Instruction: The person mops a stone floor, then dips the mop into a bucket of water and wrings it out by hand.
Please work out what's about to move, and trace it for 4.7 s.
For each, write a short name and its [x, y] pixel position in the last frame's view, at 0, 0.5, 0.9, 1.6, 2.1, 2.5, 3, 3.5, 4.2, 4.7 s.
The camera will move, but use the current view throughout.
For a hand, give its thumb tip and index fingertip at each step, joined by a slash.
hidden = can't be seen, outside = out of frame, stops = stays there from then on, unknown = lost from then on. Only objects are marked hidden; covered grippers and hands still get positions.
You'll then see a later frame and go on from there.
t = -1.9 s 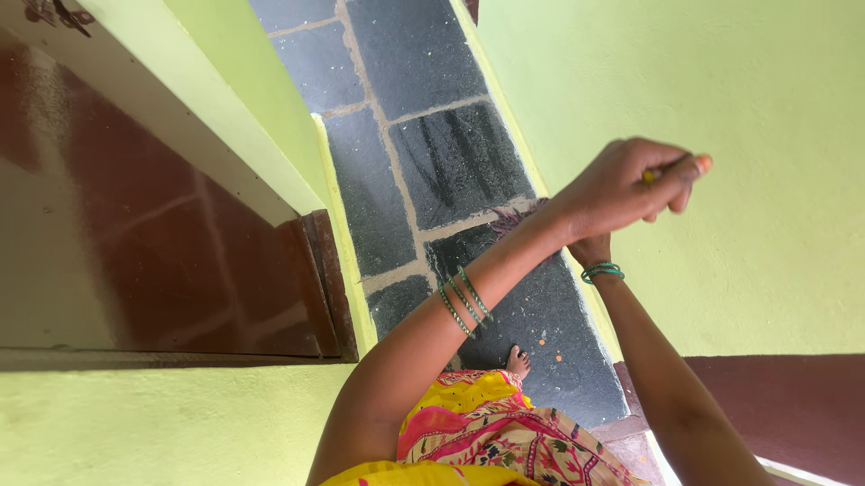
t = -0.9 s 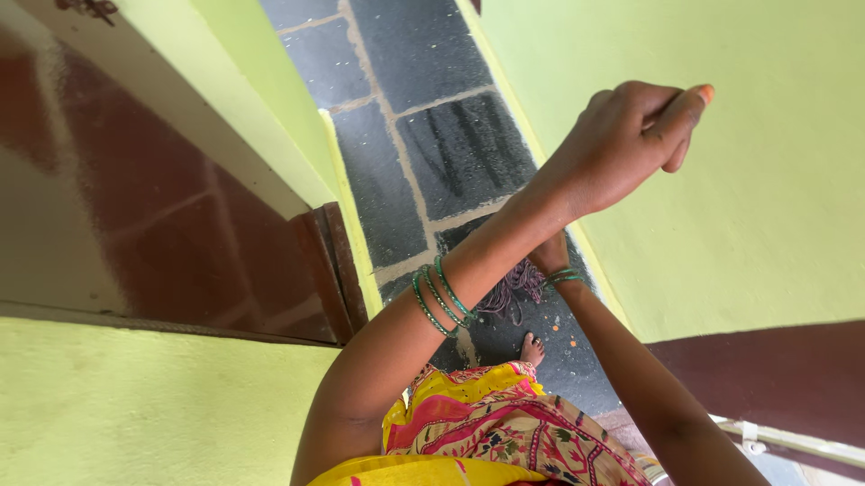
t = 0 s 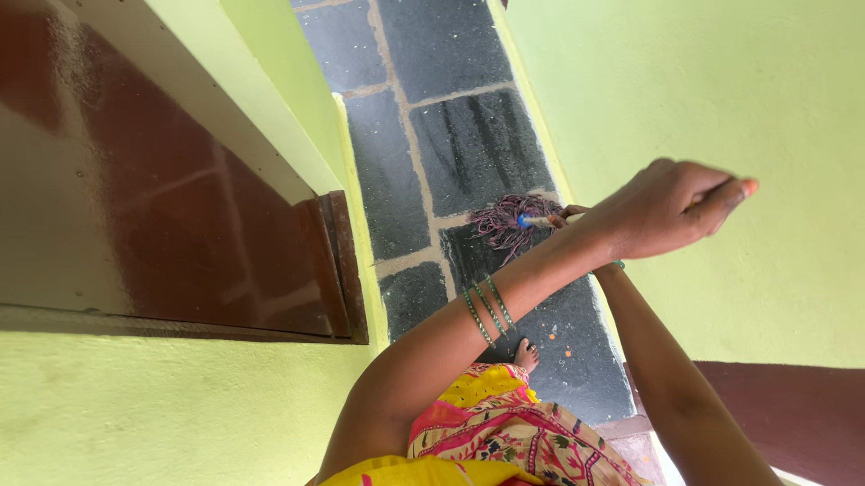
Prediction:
string mop with white handle: [557, 221] [617, 237] [643, 250] [596, 232] [587, 206] [585, 238] [570, 264] [544, 224] [505, 254] [515, 260]
left hand: [749, 189]/[701, 224] [825, 97]/[778, 152] outside/[803, 167] [823, 177]/[770, 219] [714, 166]/[687, 212] [743, 51]/[708, 127] [737, 46]/[694, 125] [688, 157]/[663, 195] [615, 54]/[605, 111] [551, 35]/[553, 83]
right hand: [548, 219]/[557, 223] [582, 242]/[589, 247] [593, 264]/[601, 277] [587, 226]/[592, 226] [564, 215]/[569, 211] [554, 228]/[559, 220] [542, 258]/[540, 244] [504, 231]/[514, 227] [479, 245]/[485, 240] [489, 284]/[487, 273]

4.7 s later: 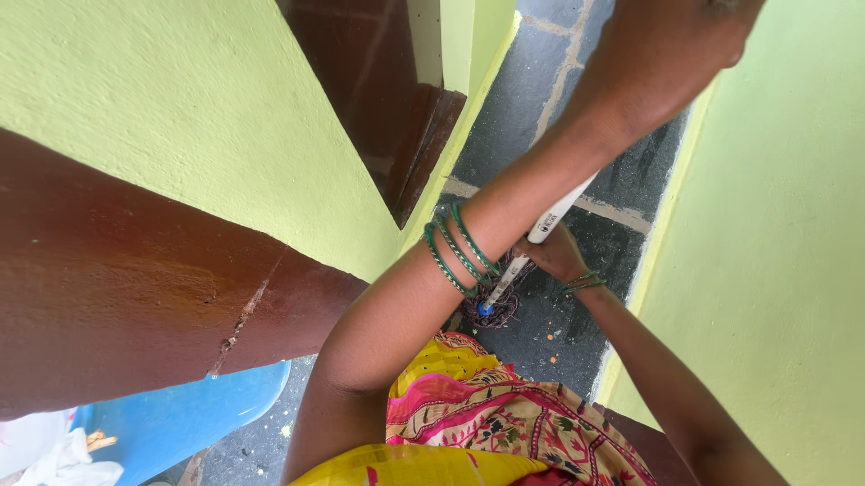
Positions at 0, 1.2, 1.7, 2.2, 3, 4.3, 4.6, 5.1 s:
string mop with white handle: [551, 220] [607, 210] [646, 241] [617, 312] [688, 266] [586, 288] [608, 219] [582, 205]
left hand: outside/[714, 45] [837, 150]/[769, 194] outside outside outside/[818, 330] outside [828, 226]/[763, 238] [783, 185]/[722, 217]
right hand: [512, 240]/[515, 232] [599, 208]/[610, 199] [591, 250]/[595, 264] [623, 282]/[640, 279] [660, 252]/[664, 257] [573, 246]/[588, 239] [568, 226]/[577, 222] [558, 216]/[569, 208]

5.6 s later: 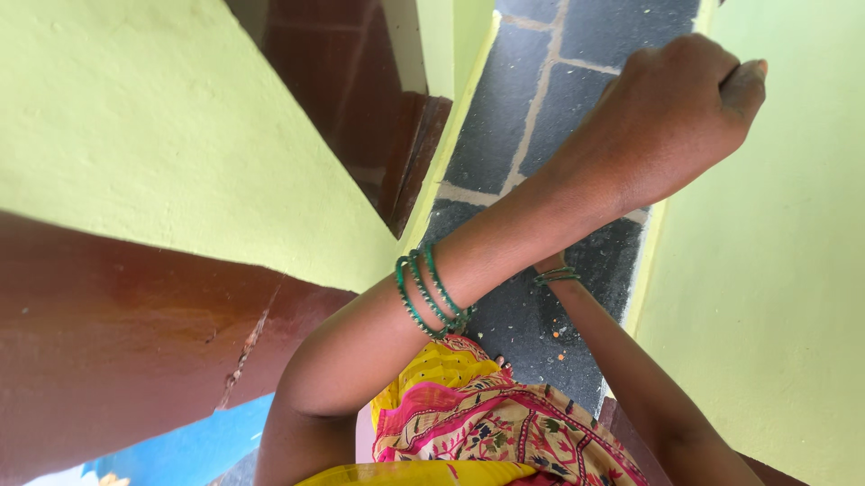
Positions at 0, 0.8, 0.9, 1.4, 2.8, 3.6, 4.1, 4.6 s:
string mop with white handle: [554, 209] [516, 208] [521, 205] [447, 204] [471, 218] [447, 186] [475, 194] [523, 204]
left hand: [758, 63]/[703, 128] [738, 127]/[675, 182] [719, 144]/[659, 195] [631, 86]/[586, 144] [620, 37]/[575, 110] [583, 91]/[548, 145] [606, 20]/[573, 105] [681, 33]/[629, 122]
right hand: [500, 236]/[508, 219] [485, 238]/[491, 221] [485, 236]/[492, 220] [448, 222]/[457, 203] [440, 240]/[451, 243] [454, 202]/[460, 201] [433, 235]/[442, 243] [478, 244]/[485, 250]

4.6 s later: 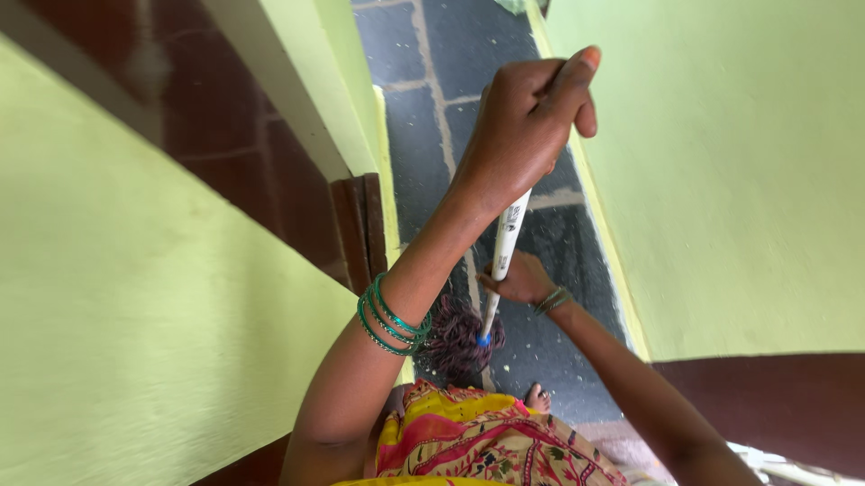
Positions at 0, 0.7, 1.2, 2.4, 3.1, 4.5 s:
string mop with white handle: [510, 229] [571, 241] [597, 225] [557, 231] [635, 215] [647, 323]
left hand: [585, 65]/[576, 137] [799, 162]/[755, 214] [843, 176]/[784, 222] [853, 138]/[775, 202] [822, 37]/[760, 97] outside
right hand: [481, 278]/[488, 280] [613, 213]/[603, 201] [623, 220]/[622, 204] [574, 258]/[586, 237] [583, 243]/[591, 244] [587, 299]/[595, 293]

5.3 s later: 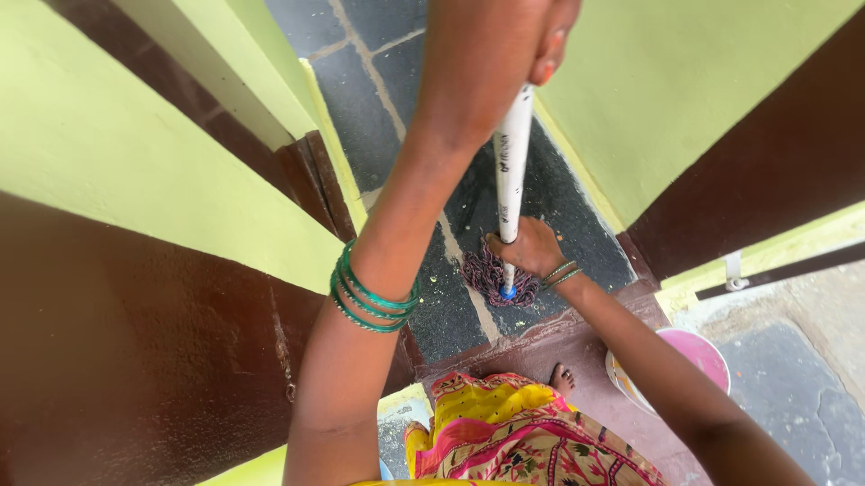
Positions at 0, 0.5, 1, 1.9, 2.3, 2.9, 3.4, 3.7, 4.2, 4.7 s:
string mop with white handle: [511, 182] [588, 201] [656, 250] [537, 267] [544, 156] [487, 412] [619, 357] [709, 209] [582, 234] [530, 230]
left hand: outside/[541, 46] [681, 9]/[674, 72] outside/[841, 204] [664, 107]/[659, 173] [609, 149]/[593, 219] [705, 243]/[679, 291] outside [849, 248]/[803, 211] [619, 238]/[611, 241] [569, 235]/[562, 252]
right hand: [491, 241]/[505, 247] [562, 233]/[581, 238] [602, 238]/[611, 204] [502, 267]/[510, 263] [453, 292]/[448, 270] [462, 354]/[448, 323] [560, 333]/[550, 312] [579, 304]/[577, 273] [632, 356]/[637, 339] [623, 367]/[627, 357]

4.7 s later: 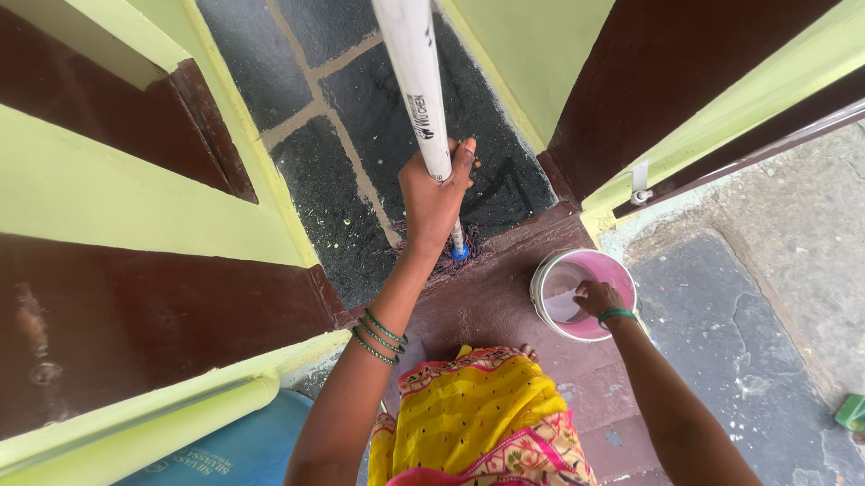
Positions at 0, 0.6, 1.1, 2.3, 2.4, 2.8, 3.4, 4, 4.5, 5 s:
string mop with white handle: [431, 142] [411, 190] [409, 224] [415, 145] [416, 141] [403, 148] [474, 98] [540, 48] [581, 21] [574, 79]
white bucket with pink interior: [582, 294] [604, 315] [617, 330] [530, 180] [531, 180] [536, 180] [520, 194] stops
left hand: [474, 144]/[471, 165] [467, 192]/[465, 207] [467, 221]/[466, 235] [457, 174]/[464, 175] [458, 172]/[466, 173] [457, 174]/[464, 177] [504, 108]/[508, 125] outside outside [595, 95]/[580, 108]
right hand: [568, 298]/[572, 288] [539, 324]/[555, 321] [574, 327]/[583, 324] [521, 217]/[527, 208] [514, 219]/[519, 212] [529, 227]/[529, 219] [483, 257]/[477, 214] [495, 115]/[515, 119] [525, 120]/[536, 121] [520, 165]/[527, 144]

